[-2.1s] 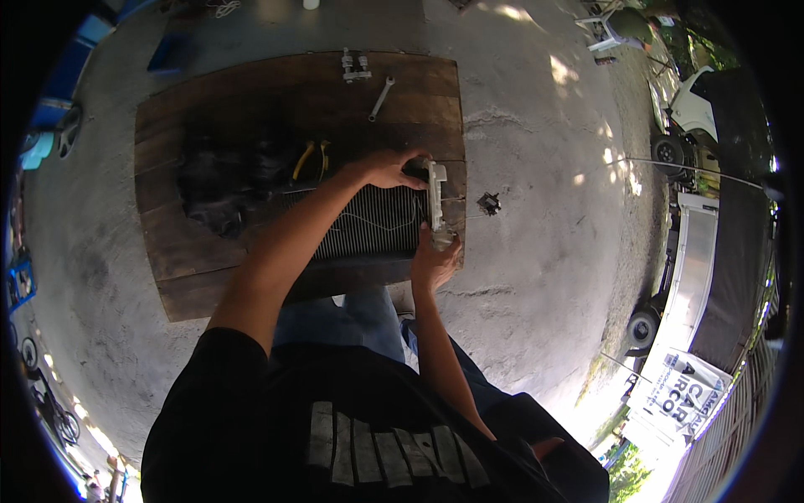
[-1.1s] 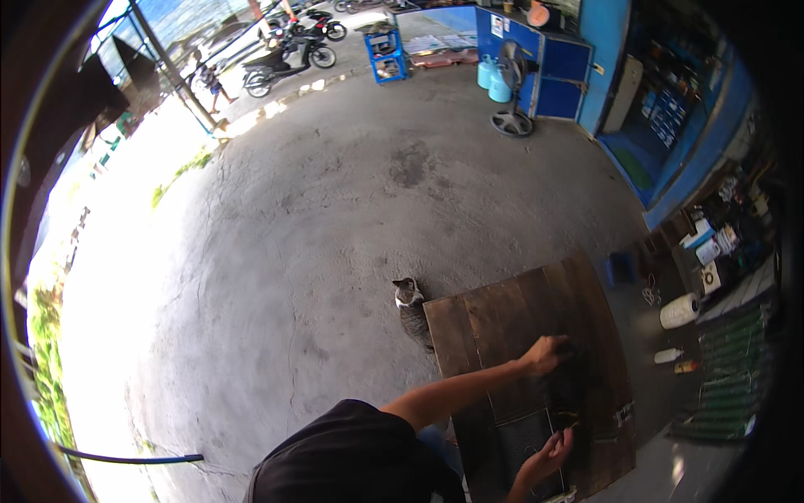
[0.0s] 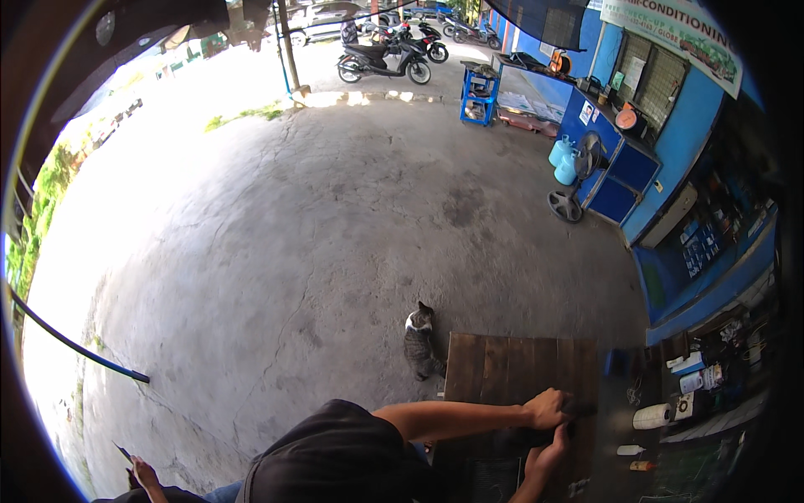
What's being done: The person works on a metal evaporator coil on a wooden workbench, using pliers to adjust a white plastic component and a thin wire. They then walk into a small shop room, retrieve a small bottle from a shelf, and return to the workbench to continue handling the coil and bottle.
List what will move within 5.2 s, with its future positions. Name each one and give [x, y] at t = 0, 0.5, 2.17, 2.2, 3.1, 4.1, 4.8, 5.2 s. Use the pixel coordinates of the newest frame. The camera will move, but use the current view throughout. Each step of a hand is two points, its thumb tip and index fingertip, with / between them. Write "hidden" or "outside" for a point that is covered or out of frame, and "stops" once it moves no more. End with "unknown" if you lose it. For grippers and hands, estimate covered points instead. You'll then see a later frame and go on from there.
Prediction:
dark cloth rag: [559, 417] [569, 438] [546, 400] [553, 396] [546, 399] stops
left hand: [570, 417]/[571, 403] [574, 426]/[575, 415] [571, 405]/[570, 394] [582, 395]/[579, 387] outside outside outside outside
right hand: [566, 424]/[557, 411] [562, 443]/[565, 435] [496, 481]/[500, 474] [489, 485]/[492, 478] outside outside outside outside

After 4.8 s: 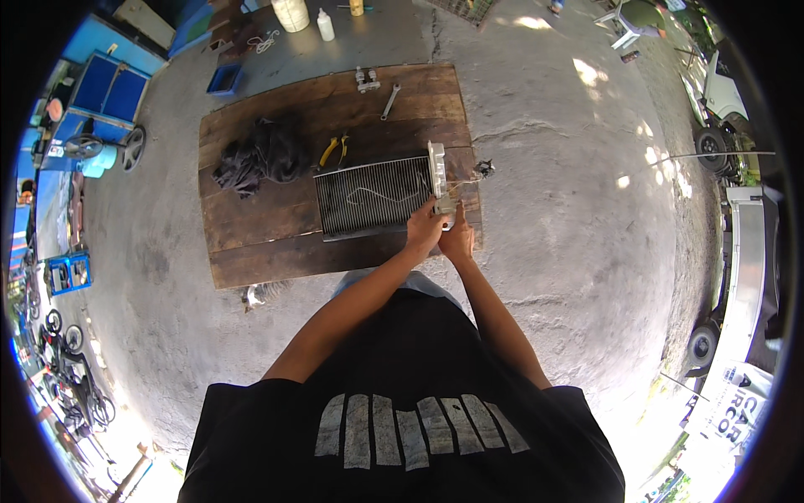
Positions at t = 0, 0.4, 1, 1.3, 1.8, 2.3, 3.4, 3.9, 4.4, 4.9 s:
thin metal rod: hidden hidden [470, 269] [470, 286] [466, 271] hidden hidden hidden hidden hidden
left hand: [446, 219]/[435, 198] [417, 216]/[416, 208] [310, 238]/[312, 237] [326, 215]/[324, 216] [360, 206]/[344, 208] [329, 206]/[318, 209] [322, 205]/[318, 206] [343, 200]/[336, 202] [280, 160]/[271, 153] [310, 323]/[305, 322]
right hand: [437, 225]/[464, 200] [436, 232]/[469, 202] [473, 283]/[481, 279] [467, 298]/[472, 299] [453, 289]/[458, 287] [471, 299]/[474, 297] [447, 225]/[449, 228] [461, 116]/[461, 109] [585, 42]/outside unknown

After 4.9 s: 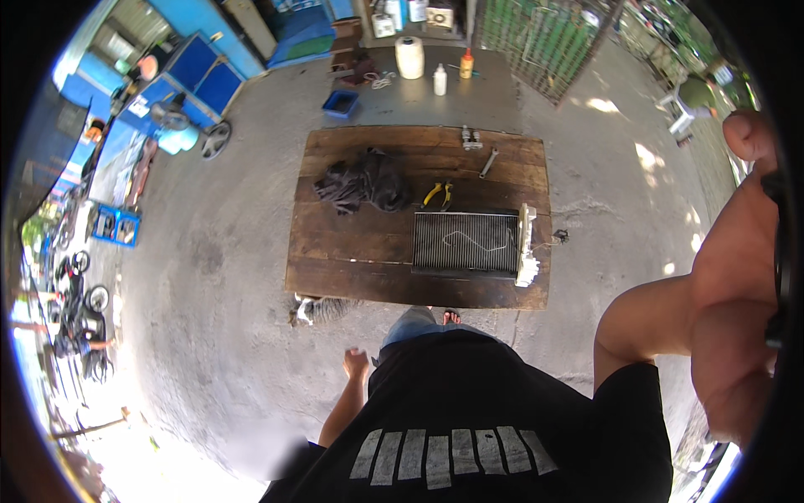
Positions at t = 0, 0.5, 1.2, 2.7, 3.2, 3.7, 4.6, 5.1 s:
left hand: [363, 352]/[357, 349] [372, 389]/[372, 388] [360, 444]/[363, 447] [228, 296]/[229, 301] [210, 132]/[212, 132] [232, 66]/[235, 65] [257, 19]/[260, 20] [263, 4]/[265, 5]

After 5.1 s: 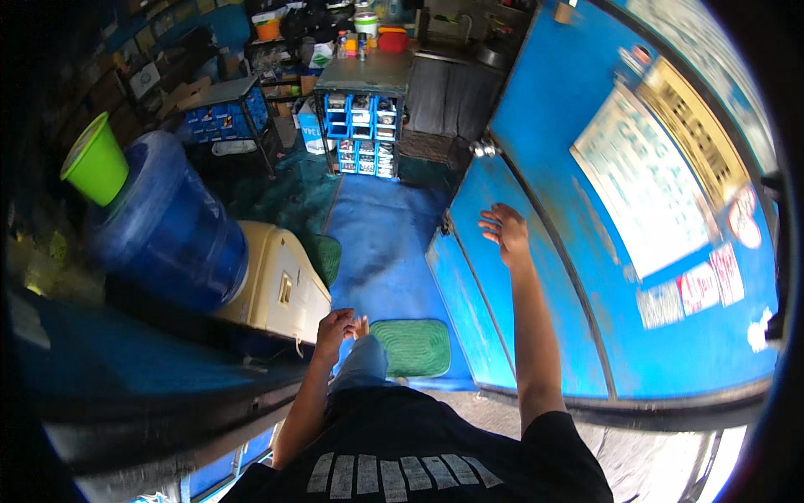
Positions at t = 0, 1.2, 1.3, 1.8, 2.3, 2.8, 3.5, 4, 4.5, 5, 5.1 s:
left hand: [349, 316]/[352, 311] [379, 142]/[377, 148] [392, 120]/[390, 124] outside outside outside outside outside outside outside outside
right hand: [497, 209]/[492, 205] [432, 128]/[434, 133] [440, 113]/[441, 118] [473, 91]/[473, 94] [474, 59]/[475, 61] [494, 18]/[496, 18] outside outside outside outside outside

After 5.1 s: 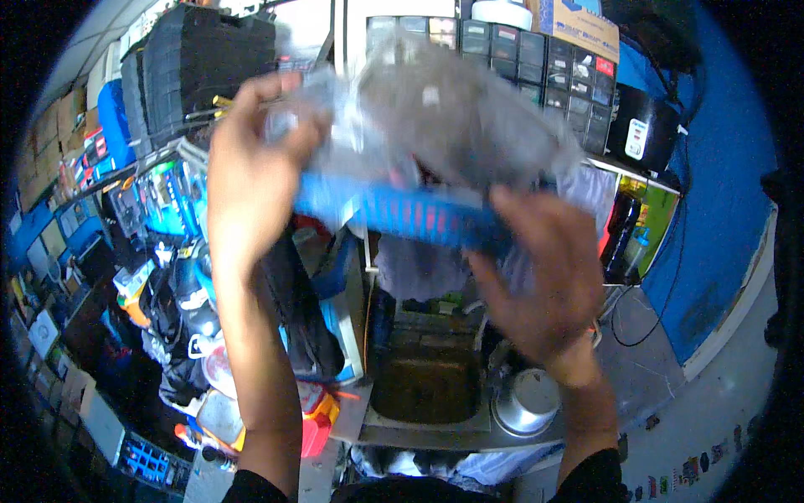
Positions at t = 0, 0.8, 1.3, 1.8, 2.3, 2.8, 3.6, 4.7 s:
blue plastic basket with packets: [408, 189] [283, 495] outside stops
silver squeeze tube with white cap: hidden [282, 492] [282, 492] [282, 492] [282, 492] [282, 492] [282, 492] [327, 499]
left hand: [317, 120]/[297, 84] outside outside outside outside [398, 497]/[384, 493] [397, 488]/[396, 490] outside
right hand: [483, 252]/[498, 199] outside outside outside outside outside [401, 502]/[409, 500] [345, 486]/[352, 484]

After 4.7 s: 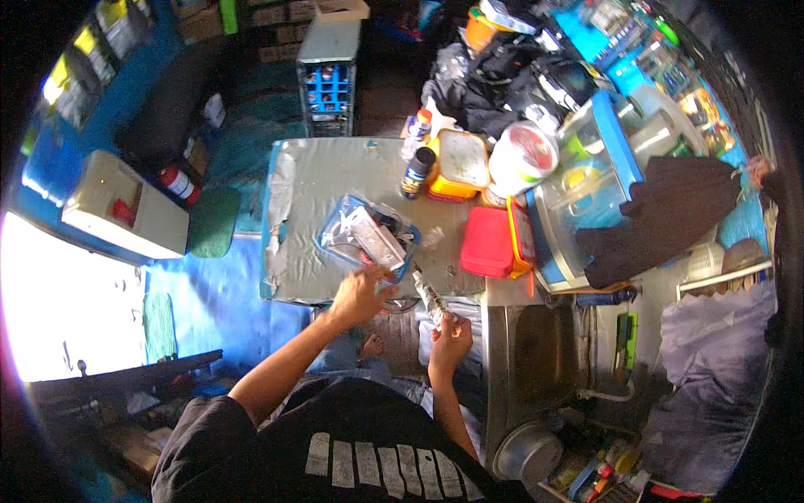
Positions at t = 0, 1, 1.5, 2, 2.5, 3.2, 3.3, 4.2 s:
silver squeeze tube with white cap: [431, 302] [153, 247] [97, 246] [75, 194] [62, 179] [62, 192] [66, 208] [79, 218]
left hand: [394, 288]/[390, 272] [165, 255]/[172, 258] [110, 258]/[111, 267] [84, 215]/[84, 220] [70, 195]/[72, 193] [72, 206]/[74, 206] [74, 216]/[76, 216] [87, 234]/[86, 236]
right hand: [445, 313]/[445, 318] [174, 265]/[178, 272] [110, 256]/[117, 259] [82, 209]/[88, 208] [69, 190]/[74, 187] [71, 199]/[75, 199] [84, 209]/[91, 209] [140, 209]/[144, 191]

